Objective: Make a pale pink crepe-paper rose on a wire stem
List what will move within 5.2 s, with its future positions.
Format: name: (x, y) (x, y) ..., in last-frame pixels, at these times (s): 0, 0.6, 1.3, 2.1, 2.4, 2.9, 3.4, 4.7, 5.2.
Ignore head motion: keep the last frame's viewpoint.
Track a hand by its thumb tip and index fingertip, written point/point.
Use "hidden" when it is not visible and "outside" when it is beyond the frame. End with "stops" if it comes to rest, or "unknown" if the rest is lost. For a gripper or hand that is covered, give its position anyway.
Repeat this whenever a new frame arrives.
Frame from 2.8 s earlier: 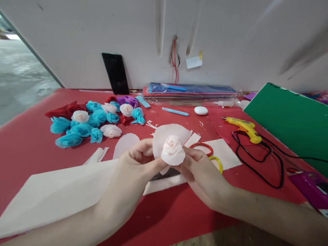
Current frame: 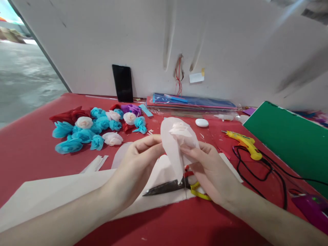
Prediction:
pale pink crepe-paper rose with outer petal on a wire stem: (179, 137) (175, 140) (171, 147) (170, 143) (170, 145) (172, 144) (175, 142) (175, 156) (180, 160)
left hand: (174, 142)/(178, 142) (181, 151)/(172, 153) (183, 163)/(166, 151) (183, 152)/(166, 148) (182, 154)/(168, 145) (178, 153)/(166, 137) (177, 147)/(165, 140) unknown
right hand: (177, 146)/(176, 147) (172, 157)/(174, 166) (165, 170)/(176, 174) (169, 165)/(173, 167) (175, 166)/(180, 171) (172, 162)/(179, 174) (175, 154)/(177, 166) (177, 168)/(183, 179) (187, 165)/(182, 178)

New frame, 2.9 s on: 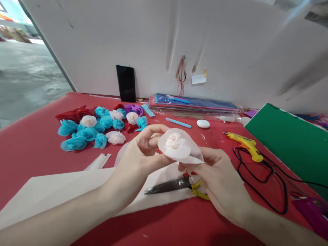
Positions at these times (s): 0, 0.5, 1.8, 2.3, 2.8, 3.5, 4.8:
pale pink crepe-paper rose with outer petal on a wire stem: (176, 143) (178, 142) (179, 155) (184, 158) (189, 171) (197, 192) (183, 213)
right hand: (175, 161)/(182, 172) (178, 154)/(180, 165) (180, 167)/(187, 177) (191, 163)/(185, 176) unknown

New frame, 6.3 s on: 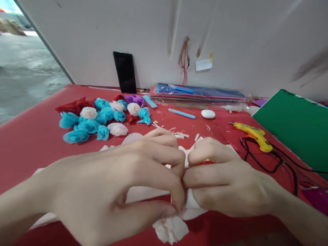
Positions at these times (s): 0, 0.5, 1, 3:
pale pink crepe-paper rose with outer petal on a wire stem: (174, 223) (177, 217) (178, 210) (176, 180)
left hand: (166, 198)/(172, 220) (173, 205)/(168, 215) (173, 194)/(162, 216) (182, 187)/(173, 181)
right hand: (191, 185)/(188, 201) (187, 179)/(199, 201) (188, 176)/(204, 200) (198, 163)/(197, 187)

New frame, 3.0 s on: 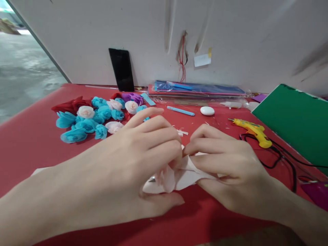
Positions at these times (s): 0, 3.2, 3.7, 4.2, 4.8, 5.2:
pale pink crepe-paper rose with outer petal on a wire stem: (173, 178) hidden hidden (193, 192) (188, 191) (196, 177)

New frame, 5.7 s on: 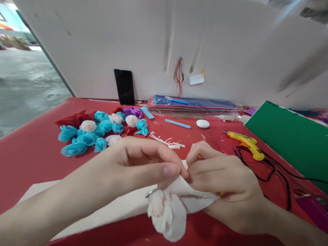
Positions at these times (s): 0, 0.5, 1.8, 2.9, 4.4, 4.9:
pale pink crepe-paper rose with outer petal on a wire stem: (172, 207) (167, 187) (177, 196) (176, 192) (177, 159) (178, 163)
left hand: (174, 167)/(183, 178) (153, 190)/(178, 180) (158, 174)/(177, 187) (159, 180)/(176, 192) (170, 156)/(175, 142) (171, 158)/(172, 144)
right hand: (189, 182)/(189, 211) (183, 178)/(186, 204) (182, 181)/(177, 198) (181, 182)/(180, 196) (180, 167)/(186, 184) (175, 177)/(185, 203)

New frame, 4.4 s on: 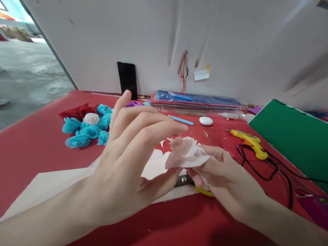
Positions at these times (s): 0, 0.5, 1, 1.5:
pale pink crepe-paper rose with outer petal on a wire stem: (183, 153) (185, 156) (180, 170) (183, 177)
left hand: (177, 150)/(182, 135) (179, 151)/(180, 137) (178, 159)/(190, 155) (167, 172)/(198, 171)
right hand: (187, 162)/(193, 178) (182, 171)/(191, 197) (189, 172)/(190, 195) (196, 174)/(185, 187)

